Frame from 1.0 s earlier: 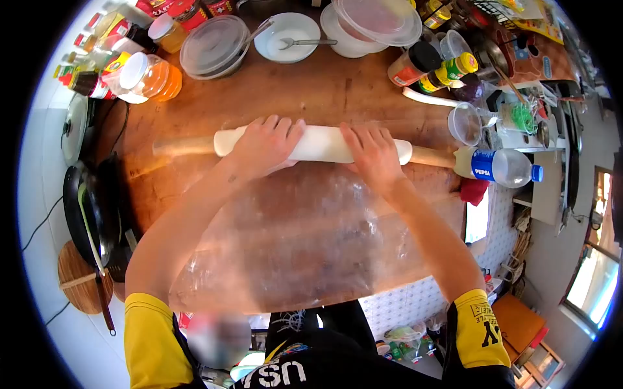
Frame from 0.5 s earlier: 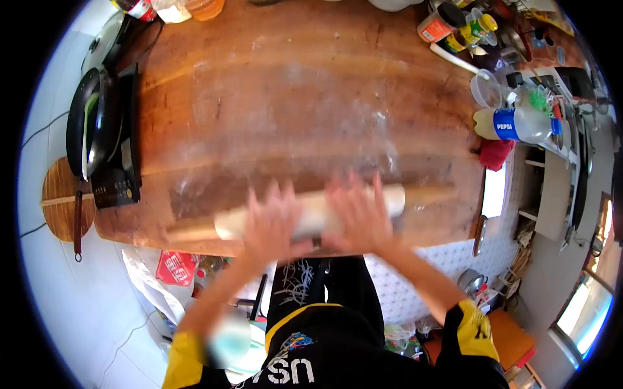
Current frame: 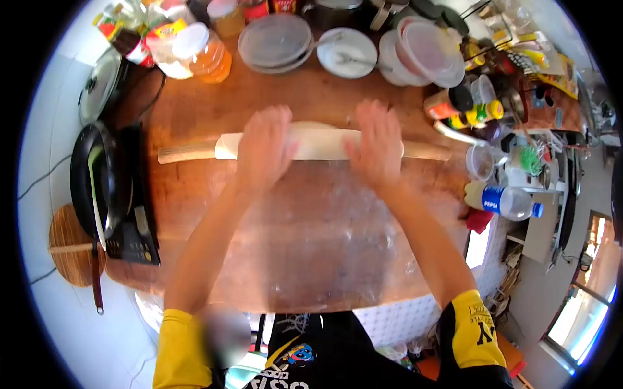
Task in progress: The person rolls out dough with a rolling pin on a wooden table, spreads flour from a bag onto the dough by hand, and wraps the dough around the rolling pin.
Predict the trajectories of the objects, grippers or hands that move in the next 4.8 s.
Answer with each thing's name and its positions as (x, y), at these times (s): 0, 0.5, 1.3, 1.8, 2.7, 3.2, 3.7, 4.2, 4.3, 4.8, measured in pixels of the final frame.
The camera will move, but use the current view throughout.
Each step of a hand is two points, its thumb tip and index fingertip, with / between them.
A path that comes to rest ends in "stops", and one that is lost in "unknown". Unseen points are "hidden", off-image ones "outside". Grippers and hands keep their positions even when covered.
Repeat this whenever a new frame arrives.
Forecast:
long wooden rolling pin: (310, 145) (321, 190) (317, 161) (316, 141) (313, 299) (421, 223) (431, 222) stops
sheet of white dough: (311, 142) (322, 195) (318, 166) (314, 128) (305, 222) (302, 209) (299, 209) (289, 224) (285, 231) (313, 212)
left hand: (296, 145)/(288, 111) (299, 208)/(302, 175) (293, 154)/(286, 130) (289, 152)/(287, 123) (280, 299)/(293, 289) (276, 288)/(279, 282) (286, 293)/(286, 285) (276, 303)/(277, 290) (262, 305)/(264, 293) (245, 242)/(247, 234)
right hand: (341, 141)/(359, 105) (342, 203)/(344, 173) (338, 169)/(352, 139) (348, 159)/(364, 130) (372, 317)/(370, 309) (417, 303)/(431, 295) (389, 216)/(401, 189) (325, 134)/(329, 122) (326, 151)/(328, 146) (394, 232)/(388, 226)

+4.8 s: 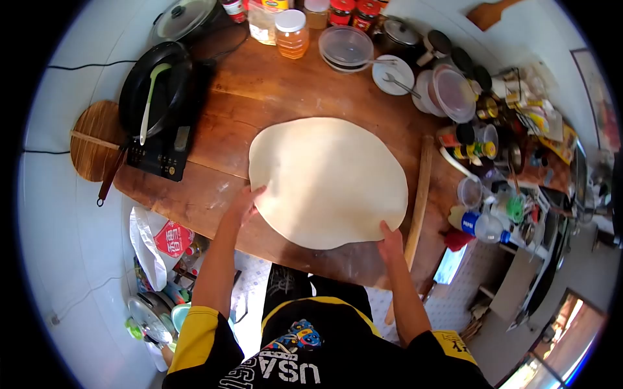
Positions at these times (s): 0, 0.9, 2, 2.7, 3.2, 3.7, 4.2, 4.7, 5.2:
long wooden rolling pin: (416, 228) (371, 231) (326, 232) (326, 219) (327, 200) (325, 219) (332, 216) (332, 209) (331, 222)
sheet of white dough: (328, 182) (333, 188) (335, 185) (334, 179) (335, 166) (335, 178) (340, 179) (341, 174) (340, 182)
left hand: (265, 187)/(267, 183) (317, 240)/(321, 233) (304, 245)/(301, 234) (312, 231)/(317, 214) (311, 204)/(321, 188) (296, 223)/(310, 205) (321, 220)/(328, 204) (325, 221)/(333, 203) (308, 223)/(322, 212)
right hand: (385, 219)/(381, 214) (379, 278)/(391, 267) (332, 244)/(336, 243) (341, 216)/(348, 207) (337, 217)/(345, 197) (344, 232)/(344, 216) (330, 225)/(340, 208) (352, 228)/(364, 214) (363, 244)/(369, 228)

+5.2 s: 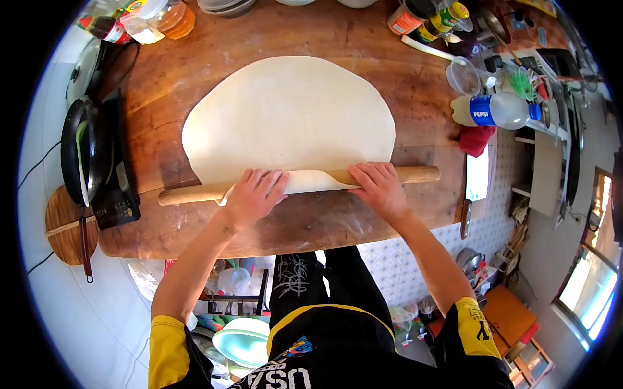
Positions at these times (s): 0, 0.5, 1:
long wooden rolling pin: (302, 181) (296, 154) (281, 91)
sheet of white dough: (290, 126) (288, 115) (279, 79)
left hand: (278, 194)/(284, 173) (276, 158)/(265, 125) (261, 86)/(253, 64)
right hand: (358, 190)/(354, 167) (295, 137)/(308, 109) (295, 81)/(305, 54)

